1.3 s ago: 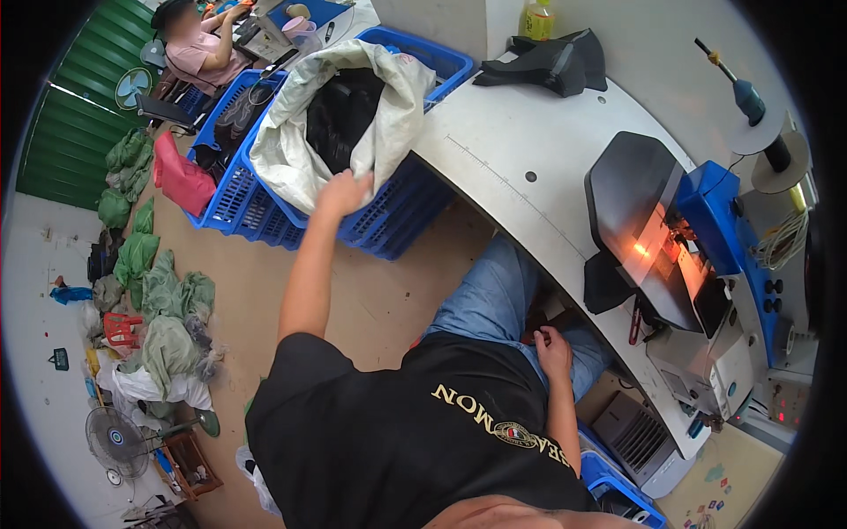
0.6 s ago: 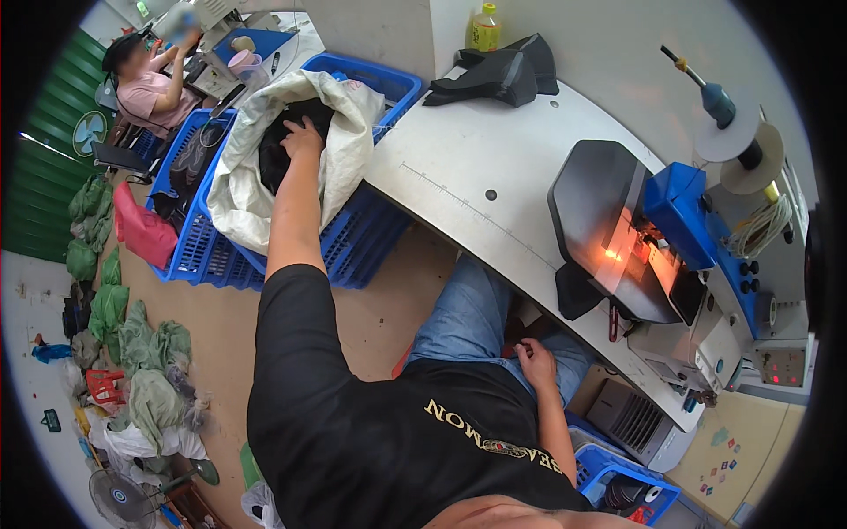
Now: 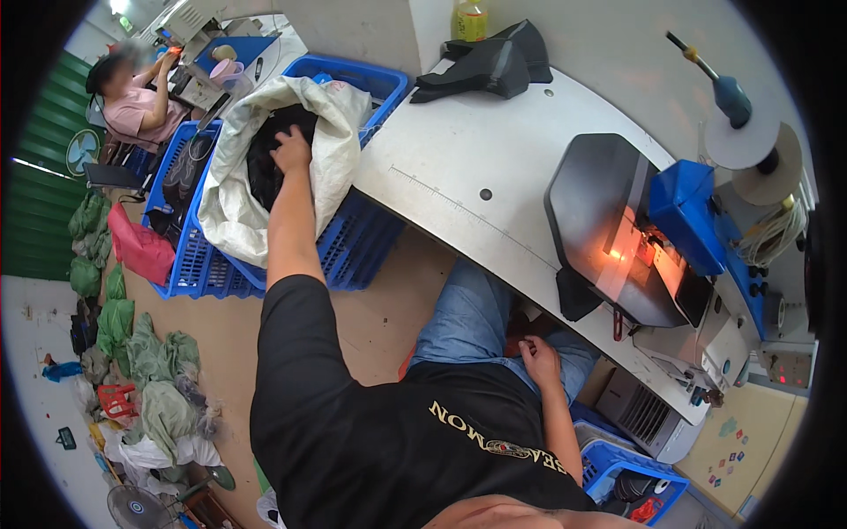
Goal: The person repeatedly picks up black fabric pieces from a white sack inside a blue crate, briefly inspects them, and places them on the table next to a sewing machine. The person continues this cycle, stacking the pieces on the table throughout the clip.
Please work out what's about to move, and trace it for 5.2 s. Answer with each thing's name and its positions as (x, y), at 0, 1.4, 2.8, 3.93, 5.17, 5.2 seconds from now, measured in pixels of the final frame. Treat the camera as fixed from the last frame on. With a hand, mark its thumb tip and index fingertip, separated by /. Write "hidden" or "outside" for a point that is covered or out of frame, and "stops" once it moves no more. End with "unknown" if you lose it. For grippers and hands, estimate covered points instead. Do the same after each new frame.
small stack of black fabric pieces: (288, 135) outside (532, 33) stops
thick stack of black fabric pieces: hidden hidden (286, 183) (288, 182) (287, 158) (283, 158)
left hand: (307, 137)/(297, 126) outside (298, 220)/(286, 215) (312, 212)/(281, 202) (301, 182)/(278, 170) (292, 180)/(269, 173)

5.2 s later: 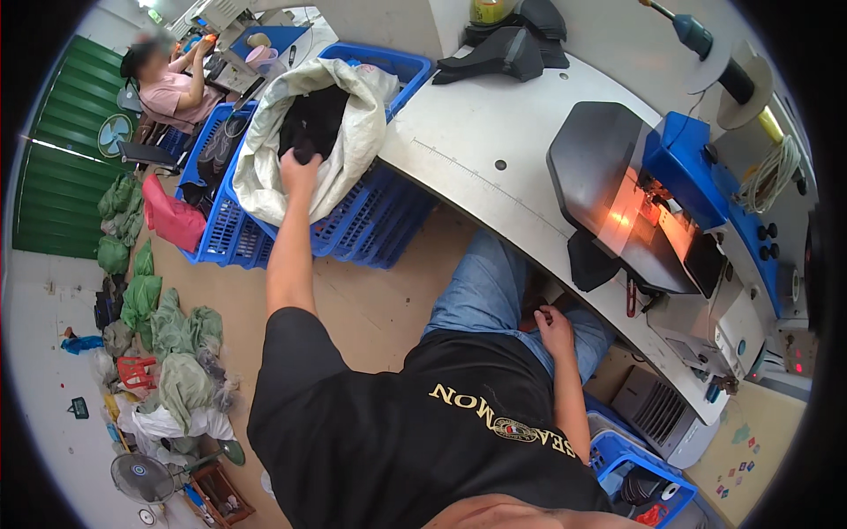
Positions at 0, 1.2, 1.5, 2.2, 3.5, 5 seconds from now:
thick stack of black fabric pieces: (308, 135) (471, 194) (471, 180) (490, 163) (486, 172) (483, 146)
left hand: (317, 156)/(296, 149) (385, 132)/(414, 104) (417, 135)/(446, 127) (425, 143)/(392, 130) (420, 161)/(437, 159) (449, 204)/(428, 181)
right hand: (537, 312)/(543, 308) (503, 275)/(538, 207) (488, 255)/(534, 197) (501, 182)/(536, 174) (455, 191)/(456, 158) (502, 157)/(527, 142)

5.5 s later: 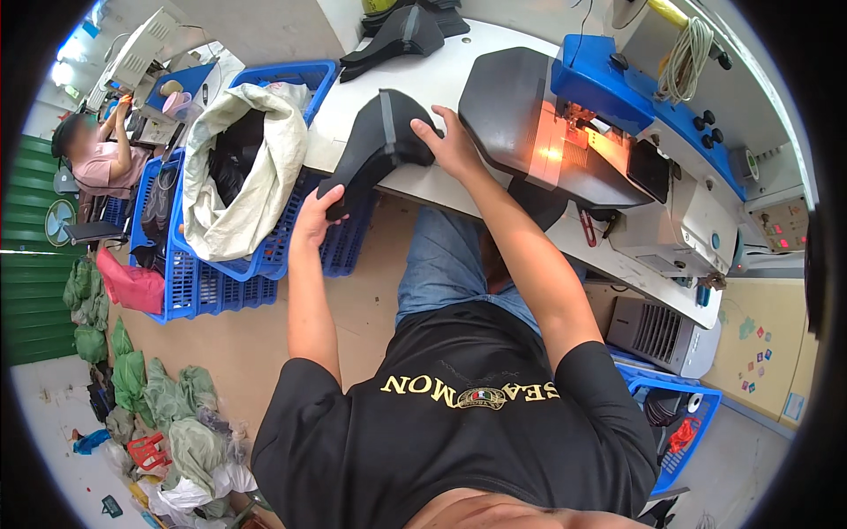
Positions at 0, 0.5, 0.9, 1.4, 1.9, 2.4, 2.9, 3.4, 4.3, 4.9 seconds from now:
thick stack of black fabric pieces: (381, 139) (374, 153) (360, 150) (362, 121) (389, 2) (401, 6) (395, 7) (394, 17) stops
left hand: (338, 185)/(342, 191) (310, 218)/(346, 201) (327, 165)/(354, 165) (319, 119)/(343, 97) outside/(376, 4) outside (399, 20)/outside (299, 220)/(285, 211) (227, 155)/(208, 161) (259, 178)/(239, 172)
right hand: (409, 124)/(432, 108) (393, 134)/(414, 124) (381, 152)/(403, 132) (426, 207)/(440, 171) (444, 231)/(443, 197) (445, 234)/(444, 198) (446, 229)/(445, 195) (453, 228)/(449, 195) stops

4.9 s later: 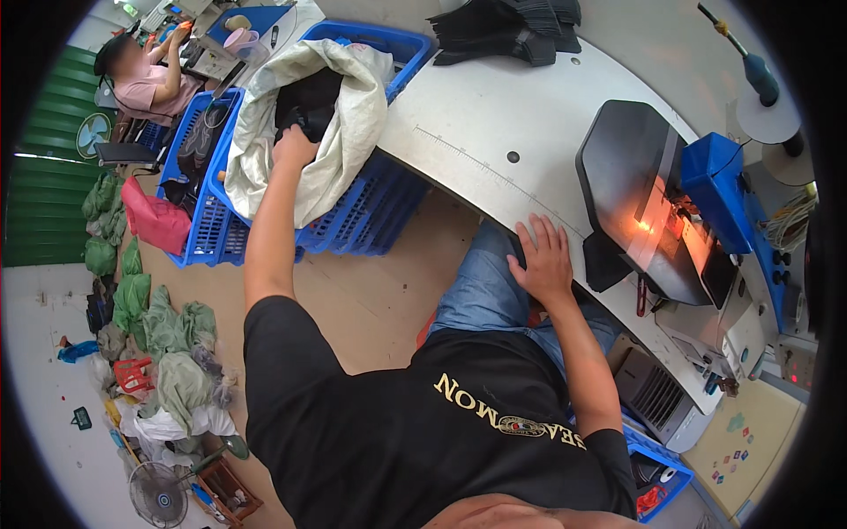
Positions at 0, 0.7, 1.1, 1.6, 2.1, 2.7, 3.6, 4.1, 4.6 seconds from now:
stack of black fabric pieces: (296, 127) (271, 141) (245, 85) (515, 150) (495, 154) (481, 173) (462, 158) outside outside
left hand: (317, 142)/(295, 131) (270, 157)/(251, 146) (232, 133)/(230, 108) (451, 185)/(469, 140) (492, 211)/(489, 211) (454, 173)/(487, 177) (412, 145)/(440, 128) outside outside
right hand: (515, 257)/(521, 224) (511, 255)/(516, 223) (512, 255)/(519, 222) (517, 234)/(541, 203) (539, 147)/(550, 140) (530, 141)/(522, 136) (505, 241)/(535, 192) (517, 276)/(527, 244) (515, 280)/(526, 247)

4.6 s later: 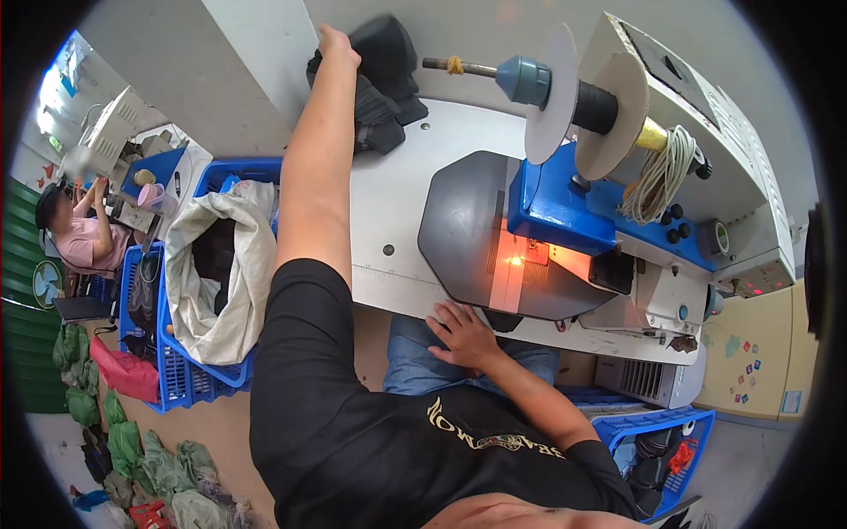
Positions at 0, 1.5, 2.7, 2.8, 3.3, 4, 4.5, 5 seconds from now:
stack of black fabric pieces: (377, 53) (381, 77) stops
stack of black fabric pieces: hidden hidden (224, 257) (226, 257) (193, 277) (393, 263) (405, 262) (370, 282)
left hand: (327, 22)/(333, 34) (286, 207)/(264, 193) (242, 281)/(229, 266) (241, 280)/(230, 270) (167, 281)/(161, 285) (410, 319)/(426, 298) (386, 231)/(368, 221) (321, 271)/(339, 255)
right hand: (435, 349)/(432, 318) (441, 341)/(437, 313) (445, 337)/(437, 311) (445, 337)/(438, 311) (444, 337)/(437, 311) (425, 289)/(436, 266) (403, 256)/(411, 243) (370, 304)/(378, 258)

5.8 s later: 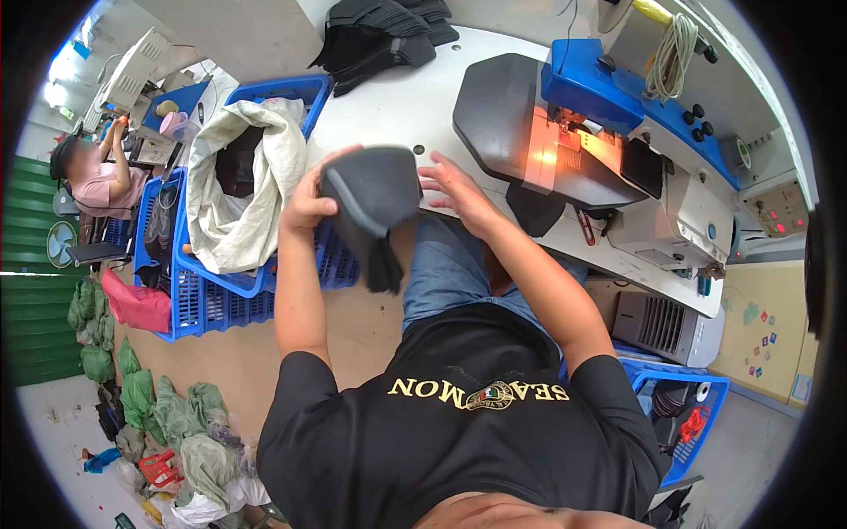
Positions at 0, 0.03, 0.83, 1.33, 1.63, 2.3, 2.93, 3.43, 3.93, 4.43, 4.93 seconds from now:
stack of black fabric pieces: (371, 198) (377, 209) (411, 187) (392, 145) (348, 28) outside outside outside stops
left hand: (342, 202)/(356, 150) (344, 212)/(367, 155) (385, 245)/(408, 250) (350, 163)/(367, 141) (309, 56)/(325, 34) outside outside (285, 196)/(268, 188) (261, 170)/(257, 167) (271, 165)/(266, 176) (251, 162)/(252, 165)
right hand: (429, 170)/(424, 161) (431, 172)/(421, 165) (453, 162)/(444, 169) (438, 149)/(427, 144) (464, 224)/(469, 204) (465, 242)/(467, 216) (468, 241)/(469, 215) (468, 237)/(468, 212) (474, 235)/(473, 211) stops

